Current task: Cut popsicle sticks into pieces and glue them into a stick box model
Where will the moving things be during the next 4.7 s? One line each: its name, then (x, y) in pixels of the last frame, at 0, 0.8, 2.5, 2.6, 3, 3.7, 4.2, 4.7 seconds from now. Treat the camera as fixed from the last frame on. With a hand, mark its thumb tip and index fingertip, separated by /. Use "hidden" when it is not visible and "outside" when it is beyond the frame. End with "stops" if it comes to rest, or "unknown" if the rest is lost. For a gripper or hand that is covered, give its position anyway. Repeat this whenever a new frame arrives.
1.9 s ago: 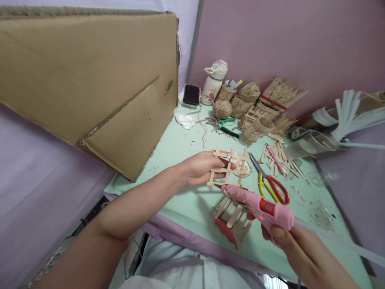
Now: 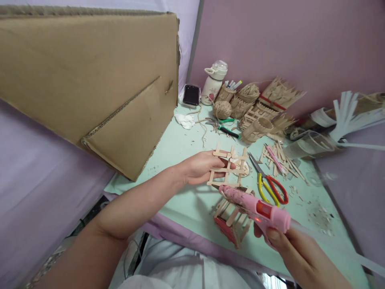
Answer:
pink hot glue gun: (262, 214) (259, 212) hidden (318, 240) (304, 243) stops
popsicle stick lattice panel: (229, 169) (228, 168) (230, 167) (229, 166) (230, 167) (234, 163) (234, 163) (237, 161)
popsicle stick box with red sides: (233, 222) (233, 222) (233, 222) (233, 222) (233, 222) (231, 194) (233, 196) (235, 195)
left hand: (227, 168)/(235, 162) (229, 168)/(237, 161) (227, 167)/(235, 160) (227, 165)/(234, 159) (227, 165)/(235, 159) (235, 169)/(244, 156) (234, 168)/(242, 157) (235, 166)/(242, 157)
right hand: (266, 232)/(252, 233) (263, 232)/(245, 226) unknown

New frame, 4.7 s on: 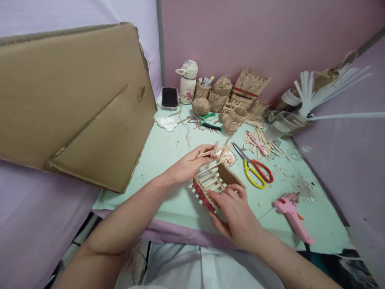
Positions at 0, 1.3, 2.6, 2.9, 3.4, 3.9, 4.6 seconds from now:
popsicle stick box with red sides: (215, 185) (215, 192) (217, 189) (217, 189) (217, 188) (222, 182) (230, 184)
left hand: (213, 159)/(219, 149) (218, 166)/(223, 151) (218, 163)/(222, 150) (219, 164)/(224, 151) (219, 163)/(224, 150) (204, 180)/(196, 150) (220, 203)/(196, 153)
right hand: (214, 210)/(206, 195) (223, 213)/(218, 198) (221, 209)/(216, 195) (220, 210)/(215, 195) (218, 208)/(214, 194) (205, 202)/(205, 186) (233, 200)/(243, 174)

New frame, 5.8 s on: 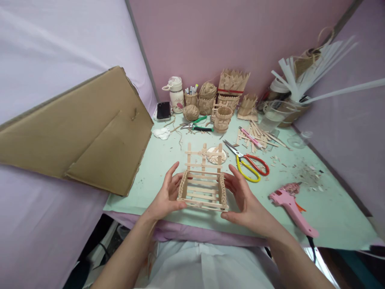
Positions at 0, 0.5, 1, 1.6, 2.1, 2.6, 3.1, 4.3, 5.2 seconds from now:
popsicle stick lattice panel: (204, 159) (202, 160) (204, 160) (213, 171) (209, 172) (204, 181) (195, 184) (200, 187) (202, 184)
popsicle stick box with red sides: (203, 191) (200, 194) (202, 192) (207, 201) (205, 200) (203, 200) (198, 205) (201, 205) (205, 203)
left hand: (185, 205)/(178, 162) (181, 209)/(179, 165) (181, 205)/(181, 165) (197, 230)/(176, 172) (193, 227)/(175, 173) (192, 197)/(183, 168) (186, 191)/(186, 174) (190, 183)/(194, 174) (197, 182)/(199, 184)
right hand: (221, 213)/(231, 166) (221, 217)/(233, 165) (222, 215)/(235, 165) (219, 216)/(232, 172) (220, 213)/(232, 172) (224, 217)/(226, 178) (228, 193)/(220, 191) (226, 188)/(219, 189) (278, 201)/(292, 207)

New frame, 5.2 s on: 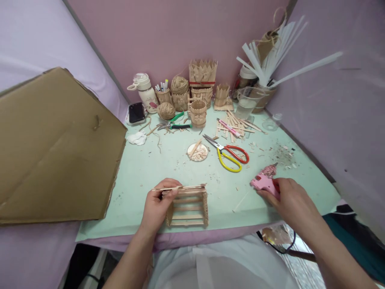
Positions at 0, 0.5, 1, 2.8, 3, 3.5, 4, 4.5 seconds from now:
pink hot glue gun: (269, 185) (267, 197) (251, 196) (251, 184) (263, 180) (265, 189) stops
left hand: (176, 188)/(179, 189) (177, 188)/(179, 191) (176, 189)/(179, 190) (176, 191)/(179, 191) (176, 192)/(179, 190) (176, 191)/(178, 185) (176, 192)/(175, 180) (175, 200)/(168, 173)
right hand: (259, 188)/(272, 190) (270, 203)/(255, 205) (256, 202)/(247, 205) (257, 190)/(248, 183) (264, 184)/(264, 179) (230, 211)/(229, 177) (201, 197)/(199, 185) (202, 195)/(199, 183)

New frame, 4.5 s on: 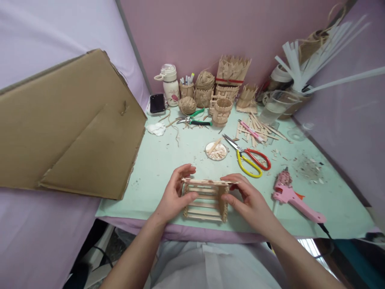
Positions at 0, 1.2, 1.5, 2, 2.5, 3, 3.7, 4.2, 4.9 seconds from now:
popsicle stick lattice panel: (208, 182) (206, 159) (205, 158) (206, 159) (206, 158) (206, 159) (207, 159) (204, 155) (203, 155)
popsicle stick box with red sides: (205, 203) (205, 189) (205, 189) (206, 190) (206, 190) (206, 191) (206, 190) (206, 185) (205, 186)
left hand: (198, 193)/(191, 166) (191, 219)/(181, 160) (194, 211)/(184, 159) (193, 212)/(181, 160) (193, 212)/(181, 160) (192, 212)/(181, 160) (193, 211)/(182, 161) (194, 208)/(181, 158) (163, 176)/(171, 169)
right hand: (224, 193)/(221, 181) (220, 210)/(230, 159) (221, 213)/(228, 160) (222, 210)/(228, 161) (222, 210)/(227, 160) (223, 210)/(228, 160) (222, 209)/(230, 158) (221, 206)/(228, 159) (230, 210)/(240, 158)

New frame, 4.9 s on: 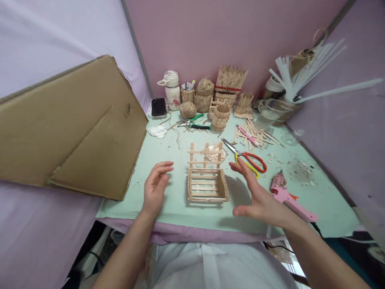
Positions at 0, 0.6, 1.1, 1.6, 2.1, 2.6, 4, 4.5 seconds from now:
popsicle stick lattice panel: (206, 157) (206, 157) (207, 155) (202, 124) (213, 132) (216, 134) (216, 167) (223, 168)
popsicle stick box with red sides: (208, 185) (208, 185) (208, 186) (208, 169) (213, 184) (213, 188) (213, 195) (215, 199)
left hand: (168, 176)/(174, 169) (180, 178)/(180, 168) (194, 205)/(189, 163) (193, 201)/(170, 138) (186, 223)/(171, 143) (188, 227)/(170, 144) (220, 223)/(192, 177) (223, 229)/(205, 183)
right hand: (230, 209)/(239, 160) (230, 183)/(228, 173) (223, 189)/(220, 169) (245, 219)/(247, 140) (240, 227)/(269, 143) (240, 225)/(275, 147) (213, 198)/(210, 171) (213, 197)/(210, 176)

